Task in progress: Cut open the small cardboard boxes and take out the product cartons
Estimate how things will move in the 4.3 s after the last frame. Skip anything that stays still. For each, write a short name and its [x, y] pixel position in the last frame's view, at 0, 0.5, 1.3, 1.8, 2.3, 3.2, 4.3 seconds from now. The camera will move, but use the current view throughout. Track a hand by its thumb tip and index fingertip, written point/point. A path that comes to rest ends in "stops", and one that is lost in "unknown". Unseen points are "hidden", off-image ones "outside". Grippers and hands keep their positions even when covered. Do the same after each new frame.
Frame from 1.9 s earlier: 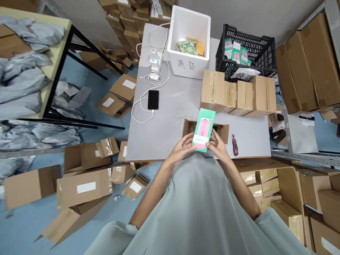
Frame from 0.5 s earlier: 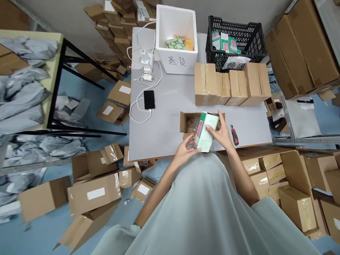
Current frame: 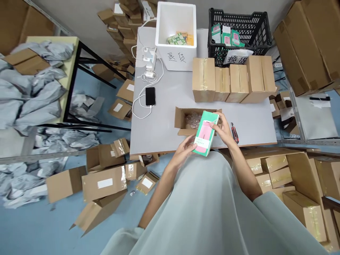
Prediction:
green and pink product carton: [206, 133] [209, 137] [207, 130] [207, 126] [211, 128] [207, 128] [188, 148]
left hand: [198, 144]/[197, 135] [206, 149]/[203, 141] [207, 145]/[203, 139] [209, 140]/[203, 132] [210, 141]/[207, 136] [208, 142]/[199, 136] [160, 121]/[172, 125]
right hand: [208, 123]/[211, 114] [213, 123]/[213, 119] [219, 116]/[219, 114] [217, 115]/[221, 110] [219, 113]/[223, 111] [215, 116]/[221, 108] [179, 159]/[176, 151]

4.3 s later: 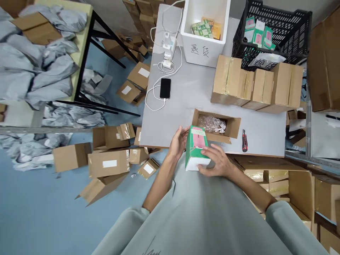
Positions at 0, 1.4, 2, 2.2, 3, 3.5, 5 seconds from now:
green and pink product carton: [197, 148] [220, 121] [236, 89] [249, 80] [278, 48] stops
open cardboard box with plastic padding: [215, 125] [215, 125] [215, 125] [215, 125] [215, 125] [215, 125] [45, 174]
left hand: [181, 125]/[190, 128] [207, 109]/[211, 108] [267, 84]/[249, 81] [278, 76]/[264, 70] [260, 67]/[256, 66] [188, 119]/[178, 119] [30, 212]/[41, 203]
right hand: [197, 167]/[195, 159] [240, 92]/[235, 96] [267, 97]/[260, 93] [286, 81]/[276, 81] [287, 71]/[280, 74] [247, 120]/[240, 123] [64, 156]/[78, 148]

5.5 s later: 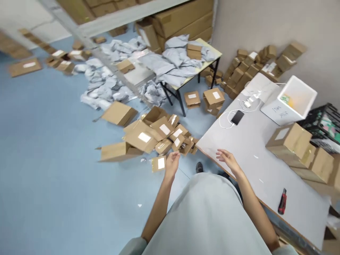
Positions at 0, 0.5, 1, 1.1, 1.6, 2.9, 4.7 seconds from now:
large taped cardboard box with label: [335, 177] [335, 177] [335, 177] [335, 177] [335, 173] [290, 172] [260, 163]
left hand: [179, 152]/[178, 153] [242, 153]/[235, 150] [311, 188]/[299, 182] [323, 191]/[311, 183] [338, 189]/[326, 176] [286, 150]/[285, 149] [249, 153]/[244, 151]
right hand: [218, 152]/[217, 151] [282, 201]/[272, 195] [334, 215]/[319, 207] outside/[328, 206] outside/[338, 188] [289, 180]/[280, 173] [285, 180]/[274, 175]

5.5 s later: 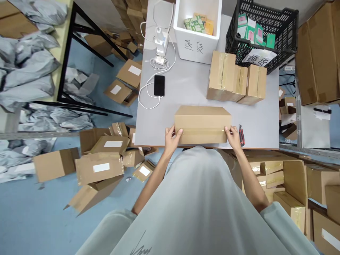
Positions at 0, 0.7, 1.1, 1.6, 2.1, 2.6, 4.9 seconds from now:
large taped cardboard box with label: [202, 125] [201, 122] [202, 120] [201, 123] [201, 123] [202, 122] [211, 119]
left hand: [179, 129]/[178, 124] [173, 126]/[176, 124] [186, 132]/[184, 131] [182, 121]/[181, 127] [181, 132]/[182, 129] [179, 122]/[180, 123] [195, 112]/[195, 110]
right hand: [225, 128]/[223, 127] [225, 130]/[224, 126] [217, 135]/[218, 130] [220, 122]/[220, 128] [220, 137]/[218, 131] [223, 125]/[222, 128] [233, 117]/[230, 110]

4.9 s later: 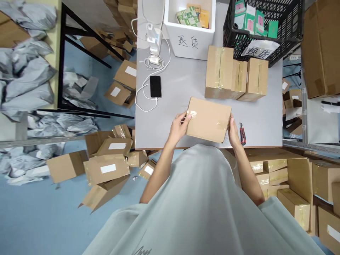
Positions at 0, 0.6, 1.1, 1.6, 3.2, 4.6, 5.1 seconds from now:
large taped cardboard box with label: [209, 120] [195, 131] [204, 128] [206, 123] [207, 118] [205, 122] [200, 120]
left hand: [191, 115]/[192, 112] [188, 114]/[188, 112] [178, 110]/[179, 106] [188, 117]/[186, 116] [196, 120]/[192, 109] [181, 118]/[187, 119] [175, 107]/[182, 110]
right hand: [232, 118]/[229, 110] [214, 128]/[213, 133] [224, 128]/[224, 127] [225, 128]/[226, 124] [222, 127]/[221, 116] [225, 126]/[223, 123] [223, 115]/[222, 112]

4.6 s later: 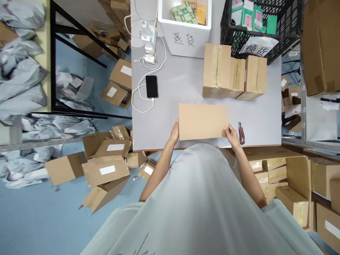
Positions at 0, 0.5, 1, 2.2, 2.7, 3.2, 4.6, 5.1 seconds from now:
medium taped cardboard box: [217, 69] [217, 69] [217, 69] [217, 69] [226, 76] [242, 72] [228, 71] [228, 71]
smallest taped cardboard box: [237, 76] [237, 76] [237, 76] [237, 76] [248, 81] [265, 76] [247, 76] [247, 76]
small taped cardboard box: [255, 76] [255, 76] [255, 76] [255, 76] [261, 85] [275, 79] [261, 75] [261, 75]
red and black utility knife: [241, 133] [241, 133] [241, 133] [241, 133] [241, 133] [241, 133] [206, 110] [194, 121]
left hand: [179, 119]/[184, 120] [172, 108]/[180, 111] [165, 110]/[176, 109] [202, 80]/[189, 76] [223, 82]/[214, 82] [237, 77]/[231, 76] [187, 127]/[182, 109] [188, 127]/[182, 110]
right hand: [224, 127]/[222, 123] [221, 115]/[220, 112] [234, 117]/[226, 115] [256, 93]/[259, 93] [258, 97]/[258, 97] [275, 87]/[279, 92] [205, 115]/[209, 107] [201, 124]/[195, 118]

